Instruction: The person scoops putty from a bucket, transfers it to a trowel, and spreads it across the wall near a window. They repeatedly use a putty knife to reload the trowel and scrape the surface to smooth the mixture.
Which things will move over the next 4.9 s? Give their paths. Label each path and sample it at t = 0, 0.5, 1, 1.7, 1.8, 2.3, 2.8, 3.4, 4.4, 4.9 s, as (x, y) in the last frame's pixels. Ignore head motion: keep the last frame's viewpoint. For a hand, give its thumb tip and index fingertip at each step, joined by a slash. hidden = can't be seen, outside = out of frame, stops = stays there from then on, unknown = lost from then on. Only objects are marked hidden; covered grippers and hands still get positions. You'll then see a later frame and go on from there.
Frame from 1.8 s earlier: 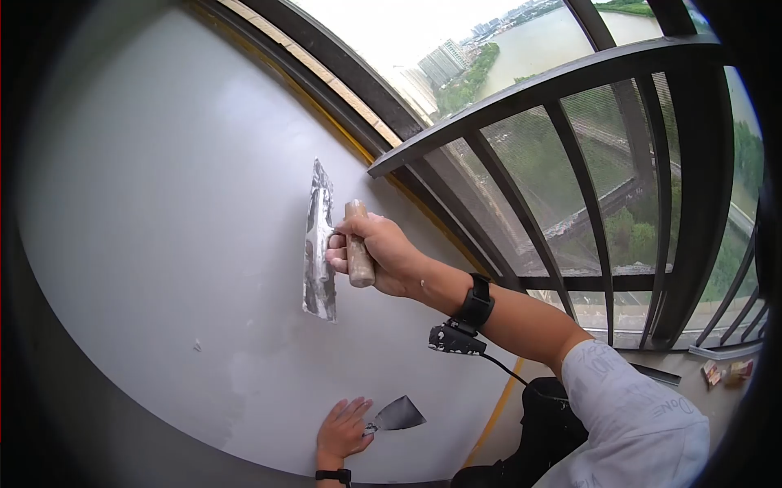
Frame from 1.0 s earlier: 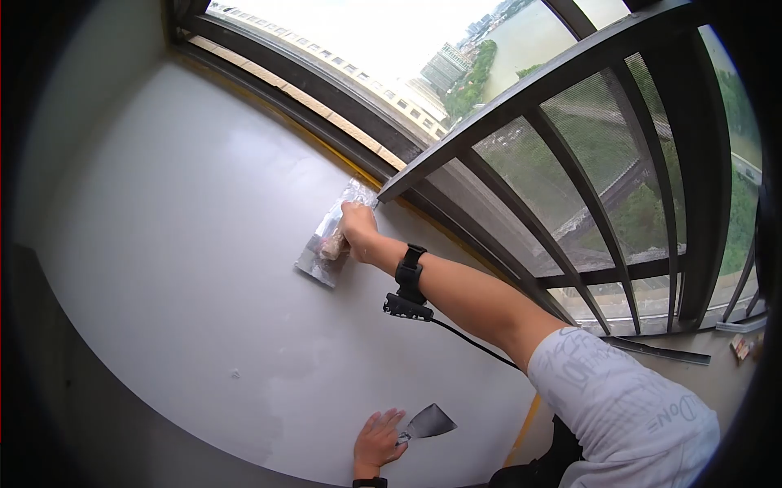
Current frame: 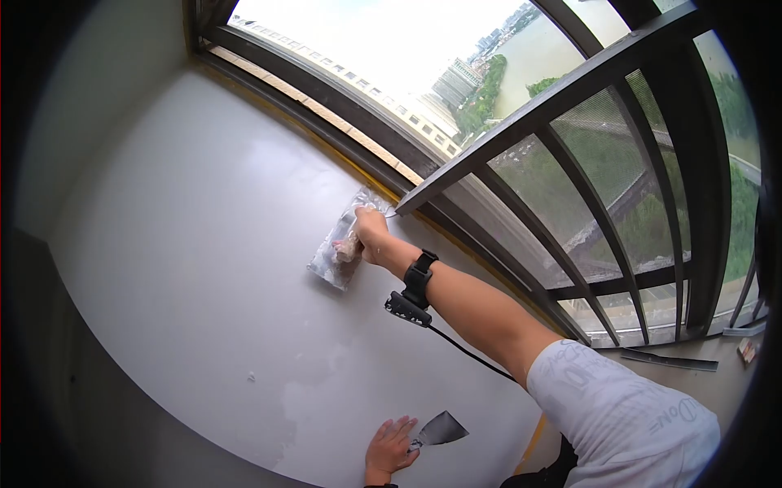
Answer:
steel plastering trowel with wooden handle: (346, 240) (430, 280) (418, 248) (458, 270) (465, 276) (461, 286) (436, 252) (381, 275) (401, 245) (354, 262)
right hand: (357, 207)/(358, 215) (440, 279)/(444, 278) (422, 234)/(431, 245) (458, 254)/(471, 255) (467, 263)/(478, 262) (474, 286)/(487, 284) (449, 249)/(456, 244) (389, 276)/(399, 272) (409, 235)/(418, 236) (358, 247)/(366, 256)

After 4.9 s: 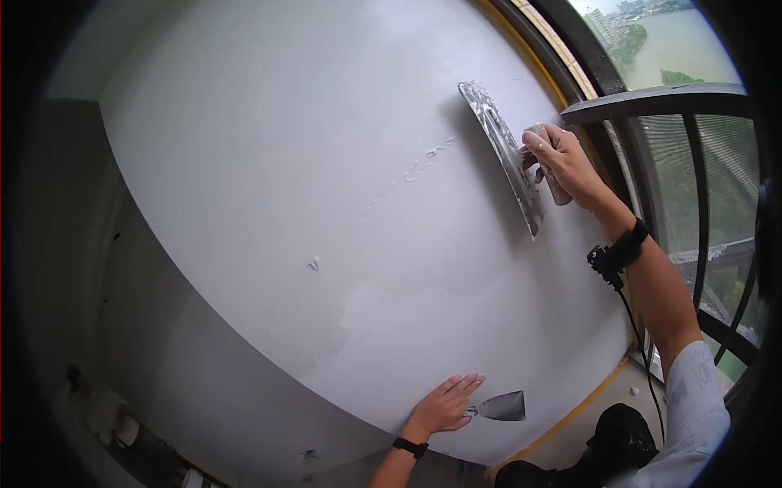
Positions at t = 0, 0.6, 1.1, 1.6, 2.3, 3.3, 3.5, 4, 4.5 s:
steel plastering trowel with wooden handle: (508, 156) (283, 372) (465, 287) (575, 246) (359, 344) (230, 371) (219, 282) (331, 385) (439, 446)
putty knife with dark handle: (499, 407) (501, 408) (502, 409) (503, 415) (505, 415) (509, 412) (503, 416) (519, 415) outside
left hand: (468, 414)/(456, 410) (469, 408)/(477, 385) (473, 416)/(462, 410) (471, 420)/(468, 408) (473, 423)/(476, 402) (478, 422)/(471, 415) (475, 424)/(467, 415) (496, 433)/(488, 428) outside
right hand: (524, 139)/(524, 155) (287, 392)/(296, 379) (483, 308)/(487, 297) (585, 254)/(587, 255) (377, 363)/(389, 347) (251, 377)/(250, 362) (218, 278)/(216, 264) (336, 389)/(337, 379) (447, 455)/(441, 447)

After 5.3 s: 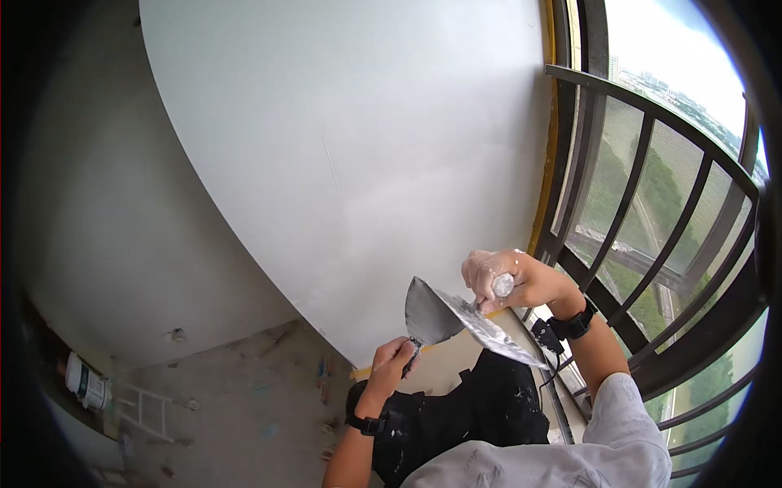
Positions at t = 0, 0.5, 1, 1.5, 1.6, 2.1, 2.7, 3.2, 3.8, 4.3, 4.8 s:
steel plastering trowel with wooden handle: (489, 323) (501, 291) (471, 256) (511, 297) (506, 318) (541, 308) (524, 324) (501, 312) (562, 194) (597, 47) (537, 5)
putty knife with dark handle: (428, 320) (460, 328) (478, 325) (431, 303) (436, 309) (453, 319) (470, 319) (446, 304) (441, 243) (442, 251) (441, 257)
left hand: (413, 343)/(415, 359) (434, 344)/(437, 362) (448, 339)/(450, 356) (412, 330)/(419, 341) (417, 328)/(427, 341) (436, 339)/(442, 354) (456, 340)/(455, 359) (435, 330)/(439, 348) (419, 265)/(406, 261) (415, 262)/(403, 252) (411, 257)/(400, 248)
right hand: (484, 309)/(494, 298) (513, 277)/(514, 266) (481, 254)/(488, 253) (502, 284)/(481, 294) (494, 307)/(475, 327) (521, 304)/(519, 314) (514, 320)/(504, 331) (508, 310)/(503, 315) (571, 231)/(569, 213) (616, 51)/(606, 47) outside/(549, 0)

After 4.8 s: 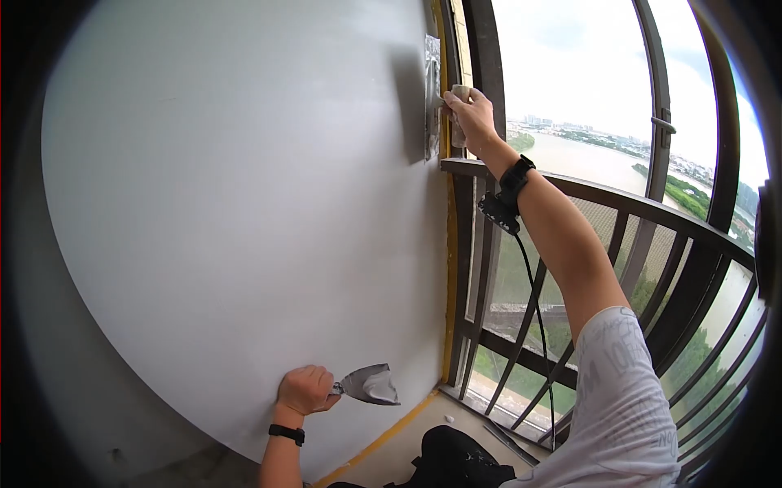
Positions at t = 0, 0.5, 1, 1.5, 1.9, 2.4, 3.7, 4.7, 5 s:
steel plastering trowel with wooden handle: (435, 99) (435, 111) (427, 109) (401, 113) (415, 151) (436, 212) (410, 181) (419, 253) (448, 292)
right hand: (445, 92)/(447, 91) (447, 102)/(450, 100) (439, 103)/(450, 107) (411, 99)/(410, 104) (423, 154)/(423, 157) (446, 215)/(454, 214) (421, 189)/(430, 188) (446, 235)/(431, 252) (478, 279)/(469, 307)

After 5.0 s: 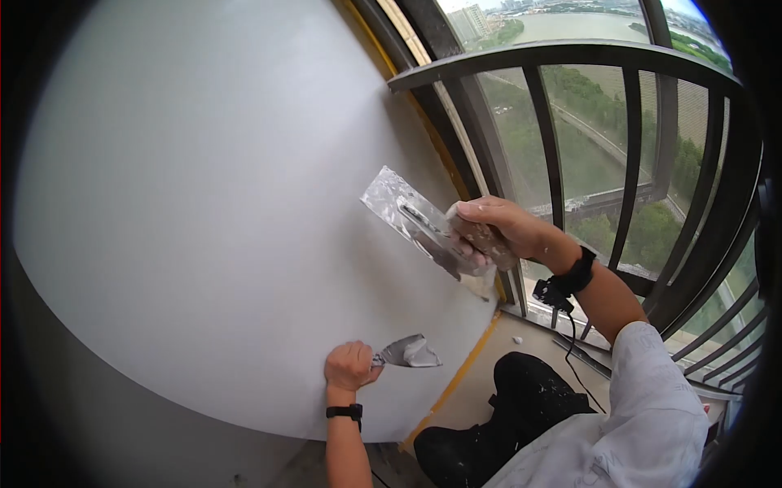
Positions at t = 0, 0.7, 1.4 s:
steel plastering trowel with wooden handle: (430, 232) (493, 329) (331, 123)
right hand: (460, 206)/(464, 241) (503, 343)/(524, 346) (372, 85)/(355, 101)

